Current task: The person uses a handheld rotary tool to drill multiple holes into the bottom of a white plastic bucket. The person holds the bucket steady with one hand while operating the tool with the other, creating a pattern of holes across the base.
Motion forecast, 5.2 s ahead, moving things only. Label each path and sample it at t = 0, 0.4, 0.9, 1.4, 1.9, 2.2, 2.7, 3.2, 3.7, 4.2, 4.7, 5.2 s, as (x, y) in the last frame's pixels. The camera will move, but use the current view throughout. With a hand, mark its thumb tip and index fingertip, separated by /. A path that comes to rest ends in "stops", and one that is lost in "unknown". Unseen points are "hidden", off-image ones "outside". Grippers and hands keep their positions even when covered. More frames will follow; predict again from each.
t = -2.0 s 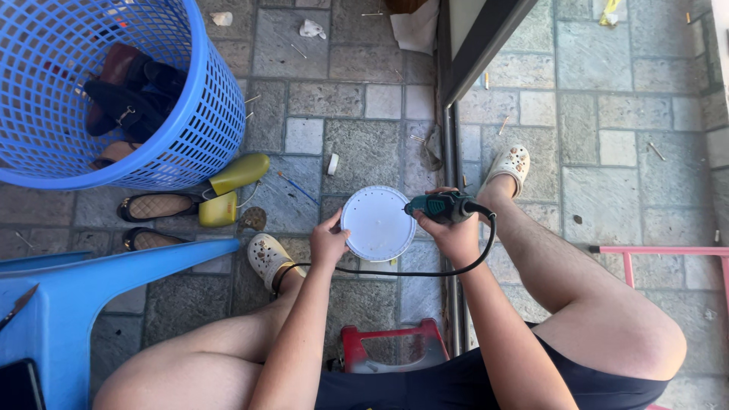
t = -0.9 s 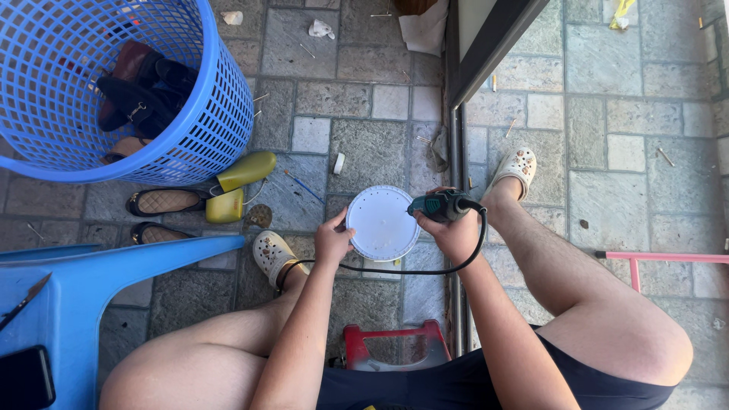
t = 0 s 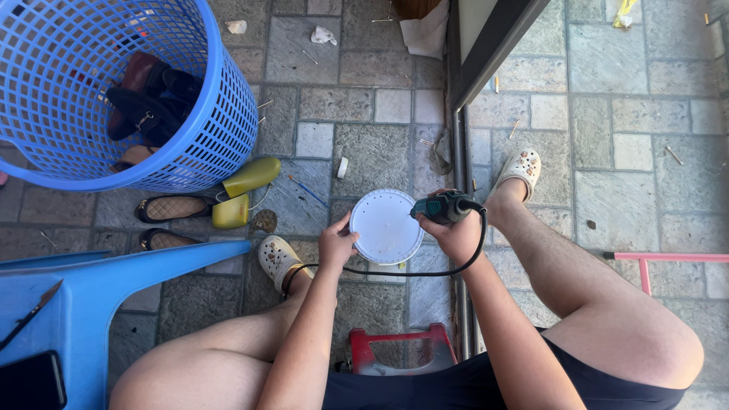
teal and black corded rotary tool: (442, 207) (452, 210) (461, 220) (429, 205) (412, 206) (411, 205) (410, 200) (406, 195) (399, 202) (439, 190) (443, 189) (451, 215)
white plastic bucket: (386, 227) (388, 227) (375, 217) (383, 231) (379, 235) (379, 236) (381, 235) (382, 235) (384, 234) stops
left hand: (358, 234)/(350, 211) (359, 233)/(351, 211) (360, 245)/(337, 224) (367, 244)/(344, 215) (366, 246)/(347, 216) (366, 247)/(347, 217) (367, 248)/(348, 218) (366, 247)/(348, 216) (368, 247)/(348, 217) (382, 222)/(369, 182) (416, 210)/(415, 178) (427, 233)/(424, 194)
right hand: (418, 219)/(431, 199) (424, 216)/(440, 196) (434, 226)/(452, 207) (405, 213)/(419, 194) (388, 215)/(401, 195) (387, 215)/(400, 196) (387, 213)/(399, 194) (383, 212)/(393, 193) (379, 218)/(386, 195) (419, 211)/(424, 186) (558, 242)/(558, 249) (426, 211)/(429, 194)

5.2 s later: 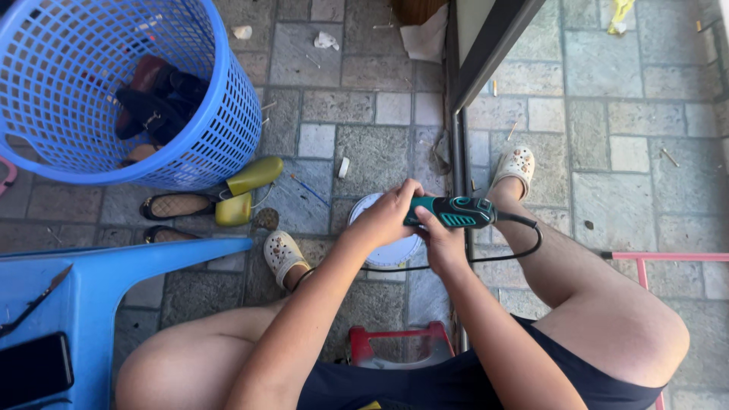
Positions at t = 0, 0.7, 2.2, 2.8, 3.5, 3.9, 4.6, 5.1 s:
teal and black corded rotary tool: (444, 212) (429, 206) (419, 203) (416, 203) (417, 201) (433, 208) (418, 201) (417, 199)
left hand: (422, 229)/(418, 191) (359, 233)/(354, 219) (359, 232)/(354, 218) (360, 233)/(354, 219) (361, 234)/(355, 220) (356, 232)/(350, 219) (363, 244)/(353, 237) (364, 246)/(349, 224)
right hand: (420, 208)/(424, 193) (403, 211)/(414, 195) (394, 212)/(405, 194) (391, 212)/(401, 195) (393, 211)/(404, 195) (407, 213)/(418, 198) (393, 205)/(404, 192) (391, 207)/(402, 193)

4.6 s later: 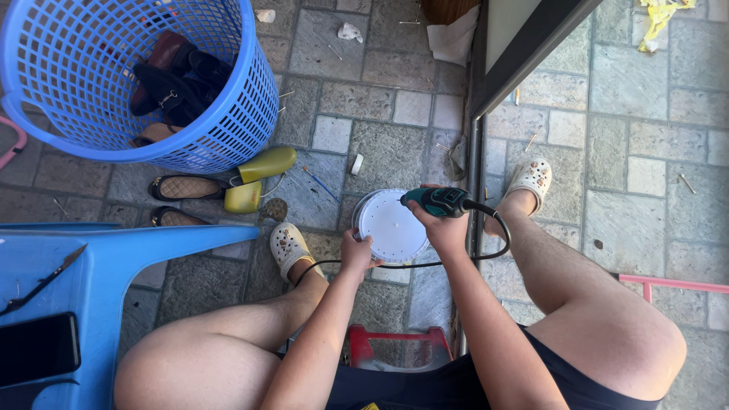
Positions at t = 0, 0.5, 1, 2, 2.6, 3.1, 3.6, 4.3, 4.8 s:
teal and black corded rotary tool: (436, 202) (435, 199) (430, 198) (431, 201) (411, 203) (408, 202) (407, 202) (405, 202) (399, 204)
left hand: (370, 238)/(360, 230) (372, 240)/(358, 216) (372, 240)/(361, 214) (371, 242)/(342, 227) (370, 239)/(349, 212) stops
right hand: (410, 203)/(422, 190) (407, 205)/(420, 191) (404, 206)/(415, 190) (405, 204)/(416, 190) (384, 210)/(395, 194) (382, 211)/(393, 194) (380, 210)/(391, 193) stops

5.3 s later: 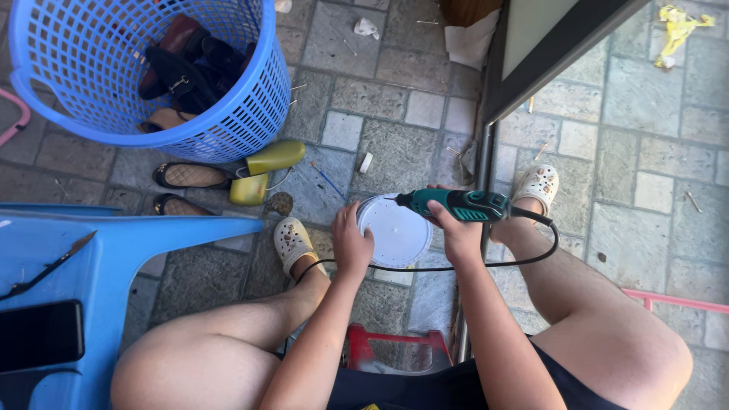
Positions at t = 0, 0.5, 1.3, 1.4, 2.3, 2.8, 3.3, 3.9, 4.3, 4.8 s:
teal and black corded rotary tool: (453, 205) (457, 220) (455, 220) (454, 220) (439, 203) (436, 203) (434, 203) (436, 203) (434, 206) (459, 213)
left hand: (370, 225)/(358, 200) (479, 219)/(485, 206) (473, 211)/(476, 203) (472, 211)/(476, 203) (375, 232)/(360, 213) (375, 233)/(360, 212) (375, 233)/(360, 213) (376, 234)/(362, 214) (376, 234)/(363, 215) (370, 237)/(356, 214)
right hand: (432, 205)/(440, 188) (433, 233)/(437, 204) (428, 232)/(434, 209) (428, 232)/(433, 208) (412, 211)/(423, 193) (409, 211)/(421, 193) (409, 211)/(421, 193) (410, 211)/(422, 192) (408, 215)/(420, 195) (429, 215)/(443, 196)

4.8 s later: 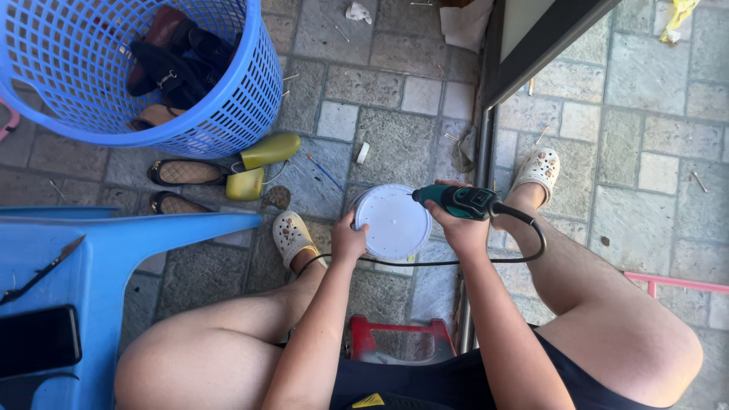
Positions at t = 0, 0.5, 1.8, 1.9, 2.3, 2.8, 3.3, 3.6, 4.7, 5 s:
teal and black corded rotary tool: (457, 202) (430, 196) (420, 198) (414, 203) (444, 201) (434, 199) (426, 197) (425, 197) (422, 197) (432, 195)
left hand: (368, 227)/(354, 204) (381, 233)/(355, 203) (381, 234)/(360, 204) (384, 235)/(364, 204) (381, 236)/(360, 208) (384, 240)/(361, 203) stops
right hand: (427, 204)/(441, 185) (402, 204)/(414, 185) (393, 207)/(405, 188) (391, 213)/(403, 189) (415, 205)/(431, 186) (406, 205)/(419, 187) (398, 205)/(411, 187) (398, 205)/(409, 187) (396, 207)/(407, 187) (406, 203)/(417, 184)

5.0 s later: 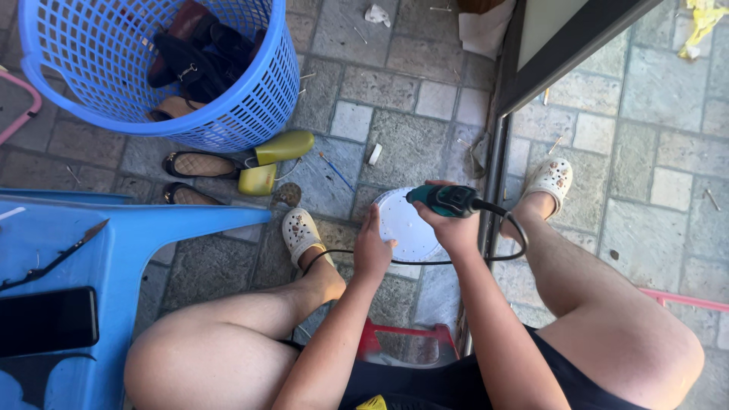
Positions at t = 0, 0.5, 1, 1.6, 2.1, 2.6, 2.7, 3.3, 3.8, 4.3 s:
teal and black corded rotary tool: (443, 199) (447, 199) (445, 198) (447, 198) (443, 198) (431, 202) (429, 202) (425, 199) (442, 199) (447, 195)
right hand: (416, 206)/(429, 187) (420, 206)/(433, 188) (418, 207)/(432, 188) (419, 206)/(432, 188) (417, 206)/(429, 189) (404, 212)/(416, 193) (402, 211)/(414, 193) (399, 210)/(412, 192) (415, 206)/(429, 187) (419, 201)/(432, 185)

